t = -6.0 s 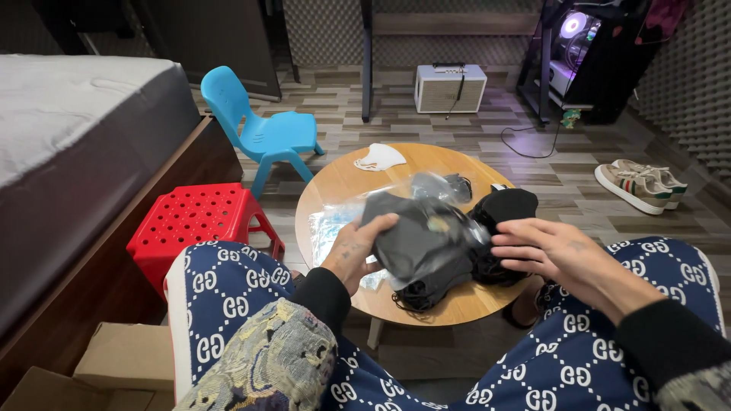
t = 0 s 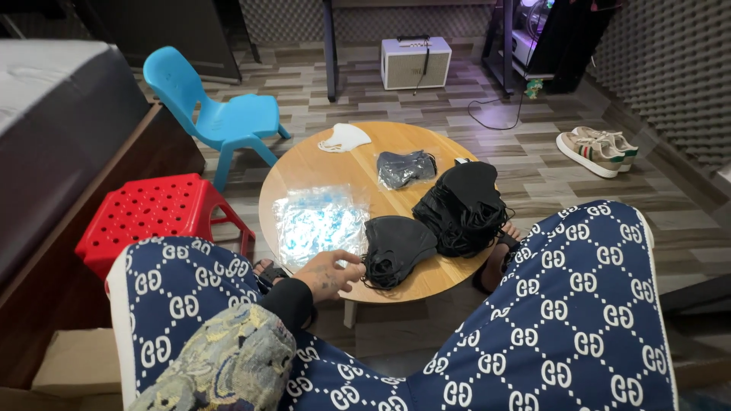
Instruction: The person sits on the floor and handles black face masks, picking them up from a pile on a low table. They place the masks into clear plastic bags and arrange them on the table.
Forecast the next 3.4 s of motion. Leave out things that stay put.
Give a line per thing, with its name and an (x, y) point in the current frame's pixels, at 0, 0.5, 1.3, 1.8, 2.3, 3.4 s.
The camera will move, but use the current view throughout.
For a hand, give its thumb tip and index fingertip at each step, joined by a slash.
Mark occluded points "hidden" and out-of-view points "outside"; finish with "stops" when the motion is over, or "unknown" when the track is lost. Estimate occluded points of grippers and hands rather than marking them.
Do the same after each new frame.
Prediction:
thick stack of black masks: hidden hidden (409, 184) (365, 214) (392, 257) (395, 239)
left hand: (362, 266)/(355, 261) (367, 249)/(361, 247) (333, 182)/(353, 201) (325, 185)/(356, 208) (409, 239)/(383, 220) (384, 245)/(361, 240)

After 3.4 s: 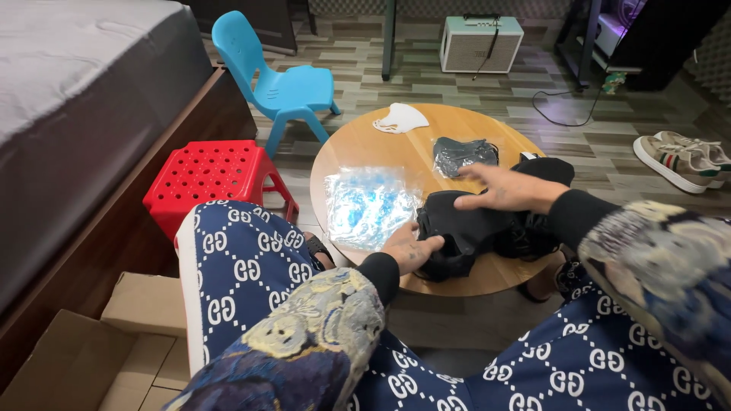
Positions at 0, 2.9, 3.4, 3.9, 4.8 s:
thick stack of black masks: (459, 228) (474, 233) stops
bundle of blue-printed plastic bags: hidden hidden hidden (678, 90) (424, 179)
left hand: (439, 233)/(412, 225) (410, 246)/(408, 243) (423, 233)/(420, 231) (478, 178)/(482, 177) (405, 164)/(394, 181)

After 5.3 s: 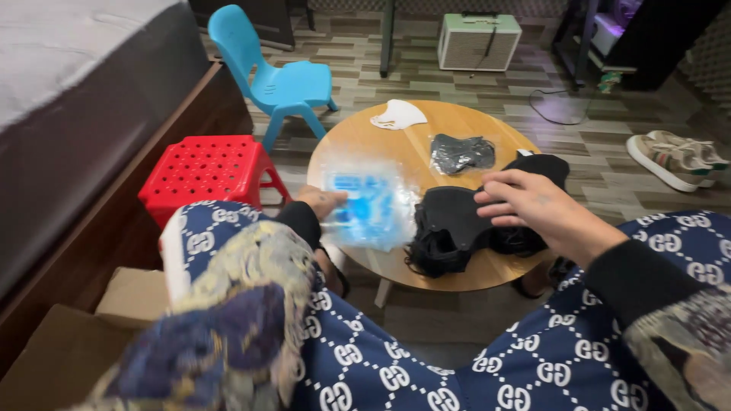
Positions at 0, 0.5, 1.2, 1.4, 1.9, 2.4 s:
bundle of blue-printed plastic bags: (365, 203) (332, 203) (358, 210) stops
single black face mask: hidden hidden hidden hidden (465, 211) (414, 241)
left hand: (333, 198)/(340, 191) (313, 189)/(290, 187) (392, 205)/(392, 197) (395, 226)/(399, 221) (418, 211)/(405, 215) (406, 218)/(400, 228)
right hand: (488, 185)/(487, 180) (508, 202)/(504, 196) (473, 225)/(484, 198) (478, 222)/(487, 197) (500, 199)/(498, 192) (463, 216)/(464, 210)

